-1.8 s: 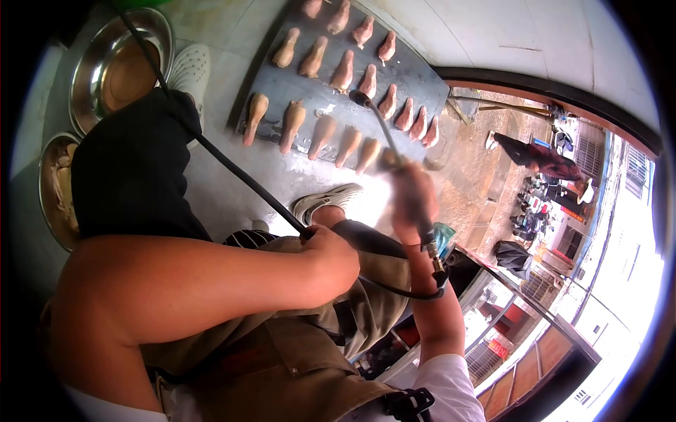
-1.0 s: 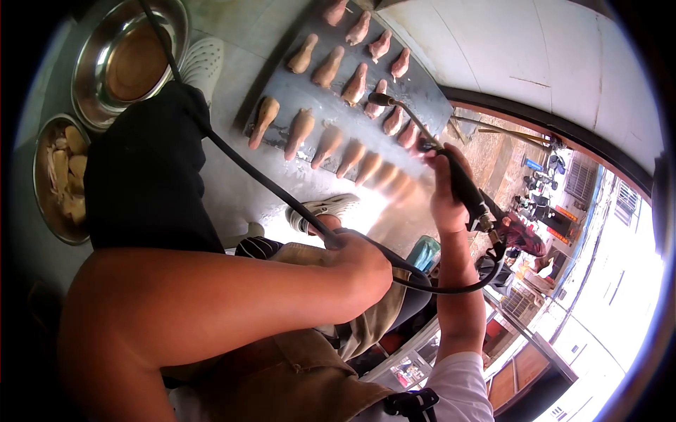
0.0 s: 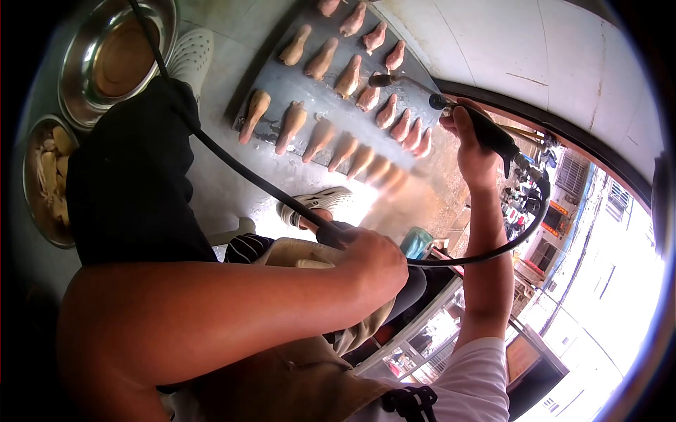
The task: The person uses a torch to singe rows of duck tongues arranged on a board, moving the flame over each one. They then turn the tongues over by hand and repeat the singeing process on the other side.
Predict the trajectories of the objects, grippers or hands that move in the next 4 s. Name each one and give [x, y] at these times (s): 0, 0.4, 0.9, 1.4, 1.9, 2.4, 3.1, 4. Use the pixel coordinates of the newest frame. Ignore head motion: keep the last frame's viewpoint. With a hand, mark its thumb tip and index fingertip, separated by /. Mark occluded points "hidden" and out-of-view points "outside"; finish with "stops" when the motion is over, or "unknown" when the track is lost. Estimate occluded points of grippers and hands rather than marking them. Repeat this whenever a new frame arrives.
gas torch with black handle: [469, 118] [469, 109] [468, 109] [465, 89] [440, 64] [437, 61] [430, 112] [374, 225]
black rubber gas hose: [272, 190] [272, 191] [271, 191] [274, 193] [273, 193] [275, 193] [273, 196] [264, 212]
left hand: [369, 275]/[369, 261] [370, 274]/[370, 259] [373, 274]/[372, 257] [386, 272]/[382, 259] [398, 269]/[392, 257] [397, 270]/[392, 257] [383, 282]/[379, 271] [316, 285]/[314, 279]
right hand: [458, 112]/[457, 100] [455, 103]/[454, 93] [453, 102]/[453, 91] [445, 87]/[442, 79] [417, 69]/[416, 62] [413, 65]/[414, 65] [408, 109]/[405, 96] [373, 222]/[380, 204]

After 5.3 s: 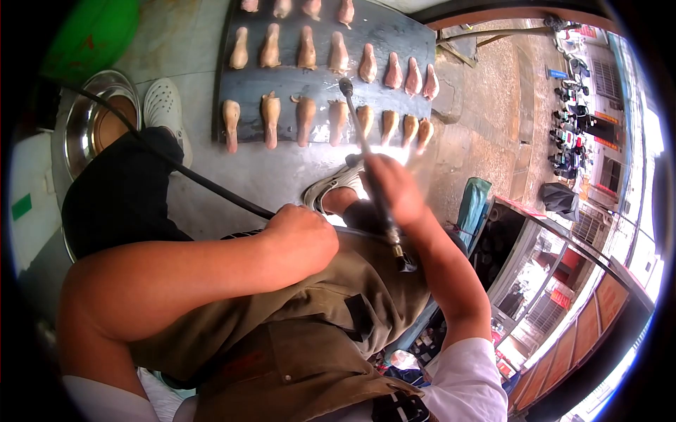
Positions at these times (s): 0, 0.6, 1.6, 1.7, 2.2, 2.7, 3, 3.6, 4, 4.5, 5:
gas torch with black handle: [374, 179] [417, 139] [434, 27] [431, 26] [434, 30] [430, 46] [420, 41] [406, 35] [394, 38] [357, 139] [357, 137]
black rubber gas hose: [224, 193] [236, 192] [255, 183] [253, 183] [253, 182] [253, 182] [253, 182] [252, 184] [252, 184] [241, 194] [238, 192]
left hand: [307, 251]/[304, 250] [314, 246]/[312, 244] [350, 231]/[353, 223] [348, 231]/[352, 222] [350, 229]/[351, 221] [344, 232]/[348, 225] [344, 234]/[349, 228] [344, 234]/[346, 230] [345, 234]/[348, 229] [320, 254]/[326, 248] [321, 244]/[319, 246]
right hand: [367, 178]/[367, 154] [404, 130]/[412, 111] [414, 27]/[413, 17] [413, 25]/[412, 16] [414, 28]/[411, 20] [409, 47]/[411, 35] [400, 43]/[401, 32] [386, 36]/[386, 25] [376, 41]/[375, 29] [368, 133]/[344, 116] [368, 131]/[342, 110]

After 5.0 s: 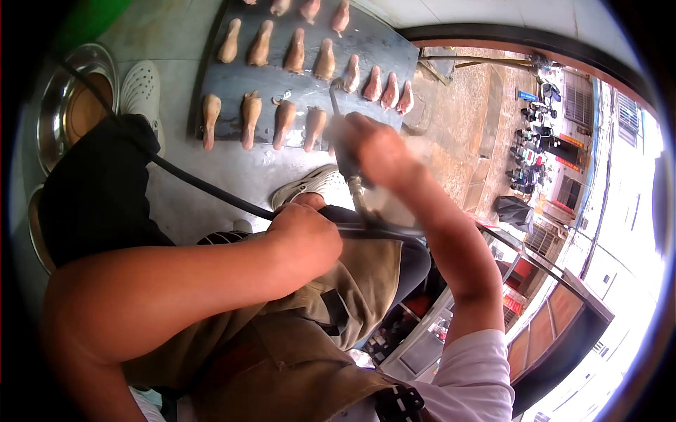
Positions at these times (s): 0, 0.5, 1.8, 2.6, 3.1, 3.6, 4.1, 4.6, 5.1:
gas torch with black handle: [344, 153] [346, 144] [356, 205] [363, 204] [371, 205] [381, 200] [403, 189] [426, 164] [451, 121]
black rubber gas hose: [226, 196] [221, 194] [217, 192] [215, 187] [216, 190] [217, 189] [221, 186] [228, 183] [245, 183]
left hand: [305, 251]/[303, 253] [307, 248]/[303, 252] [290, 247]/[284, 248] [290, 241]/[283, 242] [289, 242]/[282, 243] [294, 244]/[282, 242] [294, 240]/[286, 241] [309, 234]/[307, 232] [328, 230]/[324, 228]
right hand: [355, 148]/[334, 126] [354, 142]/[338, 121] [355, 203]/[354, 178] [359, 198]/[364, 176] [366, 197]/[375, 179] [373, 189]/[382, 175] [393, 179]/[406, 168] [413, 158]/[424, 146] [437, 116]/[440, 103]

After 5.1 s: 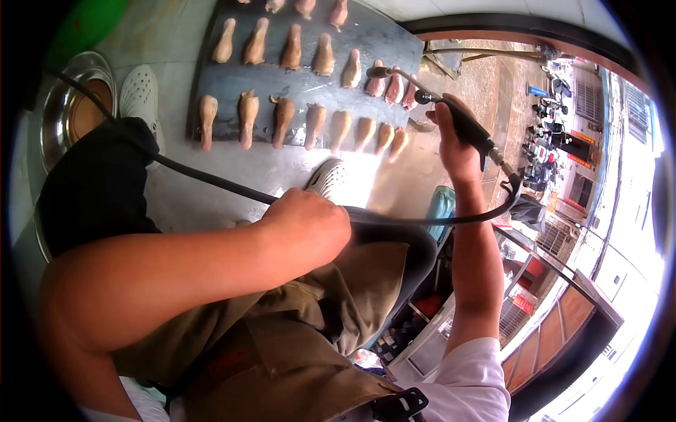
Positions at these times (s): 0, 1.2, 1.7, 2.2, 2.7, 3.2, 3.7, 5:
gas torch with black handle: [454, 114] [449, 68] [444, 62] [430, 54] [439, 66] [435, 65] [432, 70] [360, 156]
black rubber gas hose: [230, 186] [228, 184] [226, 184] [225, 185] [230, 186] [223, 188] [221, 187] [185, 176]
left hand: [318, 234]/[315, 232] [330, 230]/[326, 228] [330, 230]/[326, 229] [330, 231]/[326, 230] [331, 233]/[327, 234] [328, 235]/[325, 235] [326, 239]/[321, 240] [302, 240]/[282, 231]
right hand: [439, 109]/[442, 95] [431, 65]/[431, 56] [424, 61]/[425, 51] [410, 54]/[411, 45] [418, 67]/[418, 59] [413, 64]/[415, 59] [411, 69]/[413, 78] [367, 158]/[367, 147]

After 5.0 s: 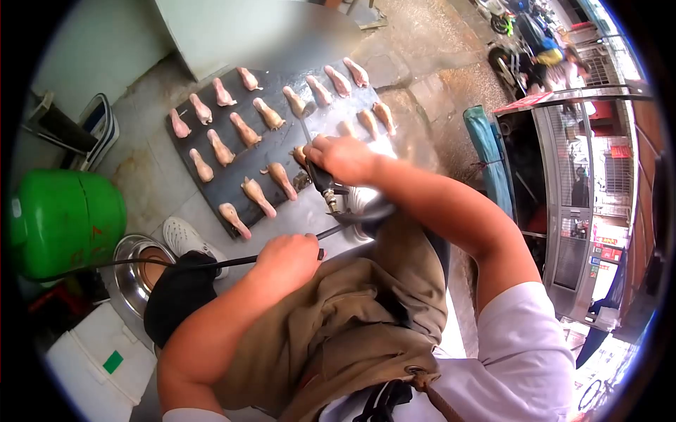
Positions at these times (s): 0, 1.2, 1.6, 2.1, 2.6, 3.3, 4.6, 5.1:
gas torch with black handle: [317, 169] [312, 141] [341, 139] [369, 161] [370, 172] [393, 141] [385, 126] [391, 118]
black rubber gas hose: [217, 265] [217, 264] [219, 262] [234, 259] stops
right hand: [322, 165]/[317, 158] [310, 140]/[309, 131] [335, 137]/[326, 121] [362, 161]/[354, 145] [366, 172]/[354, 157] [384, 143]/[385, 127] [373, 128]/[374, 112] [375, 120]/[377, 106]

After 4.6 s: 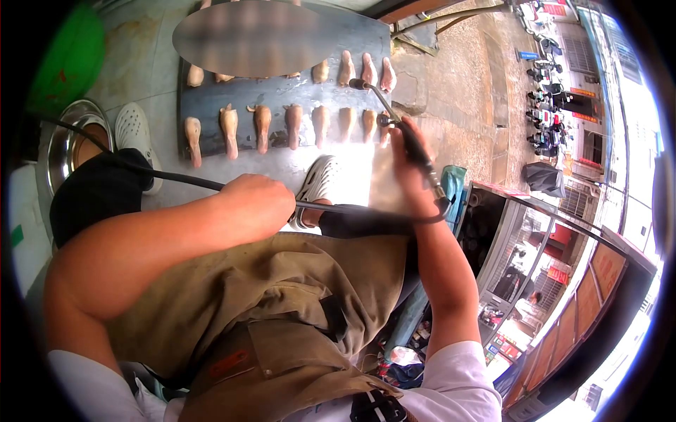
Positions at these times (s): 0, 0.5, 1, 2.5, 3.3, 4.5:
gas torch with black handle: [407, 137] [415, 133] [424, 118] [413, 60] [398, 45] [389, 56]
left hand: [275, 217]/[267, 215] [276, 216]/[267, 213] [274, 207]/[273, 204] [284, 197]/[281, 195] [279, 203]/[277, 202] [277, 208]/[276, 211]
right hand: [395, 132]/[404, 119] [401, 126]/[409, 115] [409, 110]/[415, 101] [395, 60]/[399, 51] [380, 47]/[383, 45] [369, 59]/[372, 49]

